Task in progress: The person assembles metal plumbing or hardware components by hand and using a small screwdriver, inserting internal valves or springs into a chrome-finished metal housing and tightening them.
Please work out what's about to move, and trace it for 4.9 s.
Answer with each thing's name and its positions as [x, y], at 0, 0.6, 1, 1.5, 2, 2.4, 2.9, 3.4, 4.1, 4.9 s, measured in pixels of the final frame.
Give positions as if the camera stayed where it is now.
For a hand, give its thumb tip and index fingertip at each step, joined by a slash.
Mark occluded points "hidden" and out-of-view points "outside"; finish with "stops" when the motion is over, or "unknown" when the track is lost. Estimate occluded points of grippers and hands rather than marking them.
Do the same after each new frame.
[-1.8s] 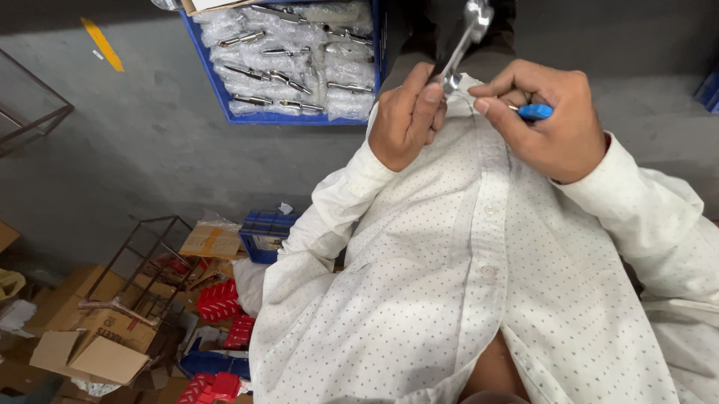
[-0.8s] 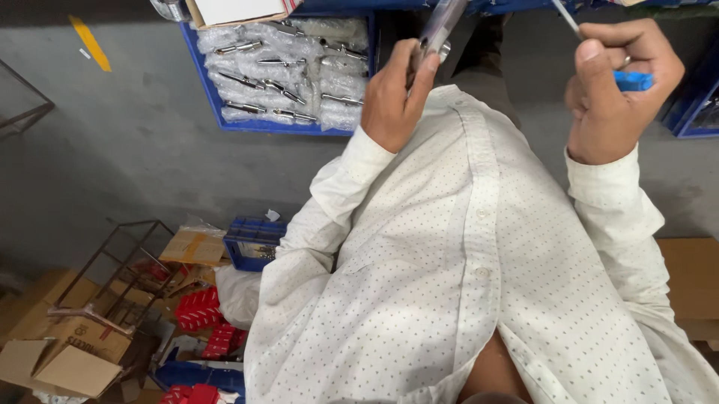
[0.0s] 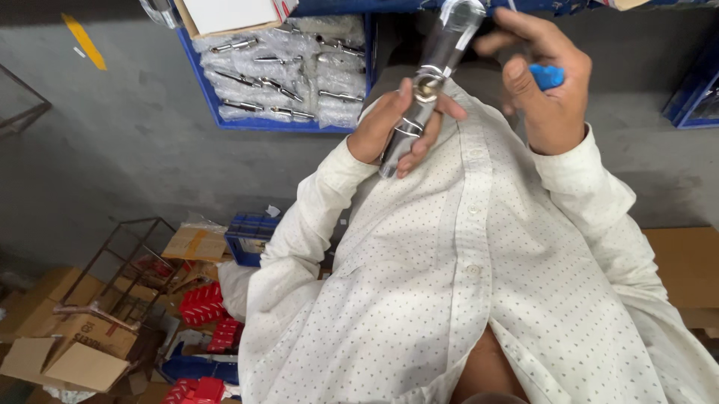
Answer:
chrome faucet housing: [428, 86] [483, 125] [486, 127] [488, 124] [451, 83] [450, 85] [452, 65] [441, 69] [461, 98] [460, 134]
small blue-handled screwdriver: [539, 74] [566, 102] [564, 102] [569, 103] [562, 167] [500, 141] [526, 120] [608, 106] [579, 81] [582, 122]
left hand: [405, 79]/[458, 115] [460, 104]/[486, 176] [462, 104]/[494, 177] [463, 104]/[490, 180] [423, 69]/[446, 127] [420, 77]/[449, 119] [433, 79]/[452, 87] [413, 70]/[448, 102] [434, 83]/[460, 149] [434, 124]/[451, 175]
right hand: [512, 66]/[506, 28] [546, 113]/[537, 72] [544, 116]/[538, 80] [547, 120]/[544, 76] [536, 133]/[533, 118] [478, 102]/[486, 94] [486, 89]/[491, 83] [554, 81]/[532, 81] [548, 65]/[552, 24] [538, 127]/[571, 76]

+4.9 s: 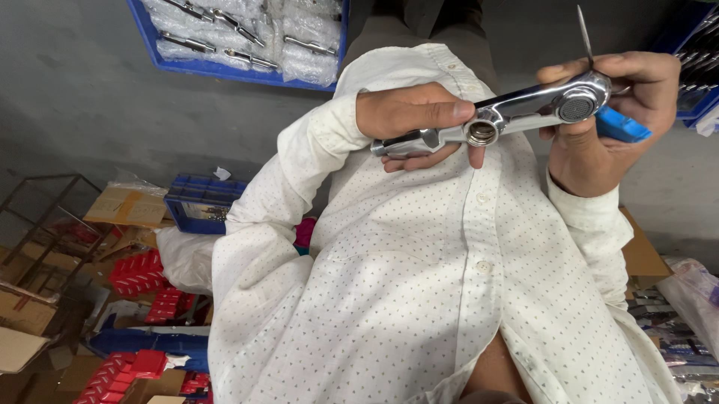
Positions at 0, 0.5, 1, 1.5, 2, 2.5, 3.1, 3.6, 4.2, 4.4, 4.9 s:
chrome faucet housing: [485, 123] [473, 97] [458, 98] [454, 109] [449, 112] [446, 108] [443, 108] [445, 110] [442, 107] [444, 106] [438, 102]
small blue-handled screwdriver: [611, 119] [642, 139] [508, 157] [502, 146] [497, 147] [485, 150] [489, 150] [474, 154] [482, 152] stops
left hand: [469, 108]/[470, 167] [454, 85]/[461, 140] [440, 85]/[448, 136] [436, 94]/[443, 143] [431, 96]/[439, 146] [429, 95]/[436, 145] [426, 93]/[432, 143] [428, 94]/[435, 143] [427, 91]/[435, 143] [427, 89]/[435, 141] [421, 87]/[434, 139]
right hand: [568, 121]/[601, 73] [608, 93]/[635, 62] [494, 125]/[492, 113] [489, 125]/[489, 114] [481, 128]/[479, 116] [476, 134]/[475, 120] [474, 131]/[475, 119] [470, 138]/[472, 123] [474, 134]/[476, 122] [474, 126]/[480, 117] [470, 126]/[474, 113]

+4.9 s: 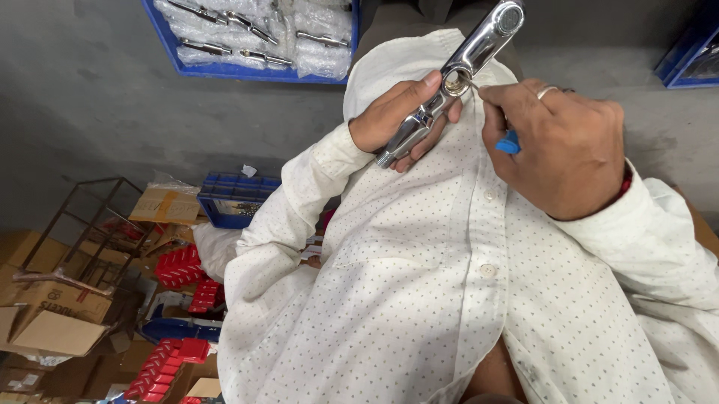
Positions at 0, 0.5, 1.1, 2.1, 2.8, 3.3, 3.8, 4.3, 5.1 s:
chrome faucet housing: [454, 83] [453, 81] [450, 82] [450, 83] [448, 79] [439, 74] [444, 82] [449, 83] [449, 85]
small blue-handled screwdriver: [507, 140] [497, 137] [497, 143] [485, 145] [481, 139] [474, 129] [481, 131] [482, 132] [479, 147]
left hand: [430, 69]/[454, 124] [428, 65]/[453, 121] [425, 65]/[453, 122] [424, 69]/[453, 120] [420, 65]/[451, 115] [412, 65]/[442, 114] [419, 68]/[446, 118] stops
right hand: [488, 109]/[489, 94] [482, 113]/[484, 92] [479, 112]/[484, 97] [473, 123]/[473, 102] [473, 105]/[476, 90] [474, 103]/[464, 84] [477, 108]/[476, 88] [477, 111]/[476, 90] [478, 119]/[478, 108]

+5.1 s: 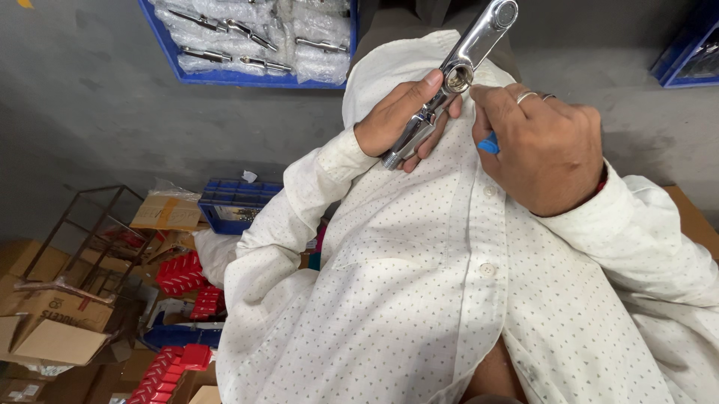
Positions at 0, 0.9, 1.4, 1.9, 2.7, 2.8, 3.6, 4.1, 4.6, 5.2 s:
chrome faucet housing: [455, 80] [457, 77] [456, 65] outside outside outside outside outside outside outside
small blue-handled screwdriver: [488, 141] [490, 133] [482, 132] [639, 69] outside stops
left hand: [428, 67]/[454, 117] [432, 66]/[455, 116] [431, 59]/[454, 101] outside [414, 5]/outside [435, 1]/outside outside outside outside outside
right hand: [485, 113]/[485, 102] [484, 109]/[486, 92] [484, 92]/[480, 78] [577, 33]/[576, 17] outside outside outside [680, 349]/[606, 334] outside outside

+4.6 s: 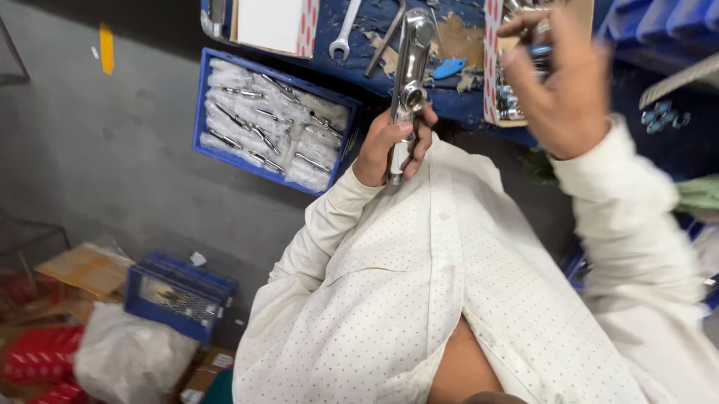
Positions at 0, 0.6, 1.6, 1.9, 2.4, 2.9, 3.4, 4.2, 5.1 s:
chrome faucet housing: [409, 95] [426, 94] [439, 101] [425, 103] [437, 107] [404, 105] [423, 112] [359, 138] [410, 111]
metal valve cartridge: [541, 50] [438, 91] [435, 108] [426, 103] [421, 114] [402, 106] [406, 119] [364, 140] [410, 113]
large dark hex key: [385, 39] [385, 39] [385, 39] [385, 39] [385, 39] [385, 39] [385, 39] hidden [516, 77]
left hand: [406, 123]/[429, 119] [417, 115]/[438, 113] [438, 132]/[429, 104] [424, 129]/[430, 112] [424, 134]/[420, 105] [413, 135]/[416, 114] [403, 134]/[404, 113] [360, 145]/[379, 146] [413, 123]/[417, 137]
right hand: [508, 43]/[506, 37] [468, 109]/[450, 98] [456, 98]/[455, 101] [437, 112]/[451, 101] [450, 104]/[460, 133] [418, 107]/[424, 100] [428, 103]/[443, 135] unknown

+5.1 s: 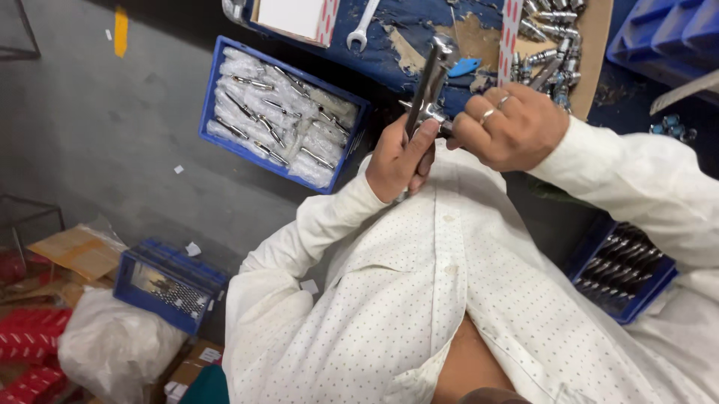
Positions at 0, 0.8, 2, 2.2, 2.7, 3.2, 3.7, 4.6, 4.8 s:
chrome faucet housing: [425, 112] [461, 82] [537, 102] [542, 83] [460, 47] [499, 97] [531, 105] [391, 118] [397, 105]
metal valve cartridge: [425, 113] [454, 74] hidden hidden [446, 51] [476, 73] [509, 96] [406, 97] [394, 97]
large dark hex key: [537, 83] [520, 122] [519, 150] [540, 136] [513, 80] [558, 132] [608, 190] [436, 103] [442, 93]
left hand: [428, 124]/[429, 139] [463, 109]/[446, 88] [520, 127]/[508, 81] [530, 117]/[513, 90] [485, 80]/[475, 82] [457, 85]/[461, 73] [496, 164]/[501, 145] [402, 120]/[399, 125] [413, 113]/[410, 113]
right hand: [446, 133]/[472, 119] [481, 142]/[493, 127] [516, 152]/[514, 149] [549, 150]/[575, 129] [524, 109]/[523, 96] [465, 127]/[477, 117] [653, 110]/[692, 109] [428, 109]/[442, 117] [435, 97]/[446, 110]

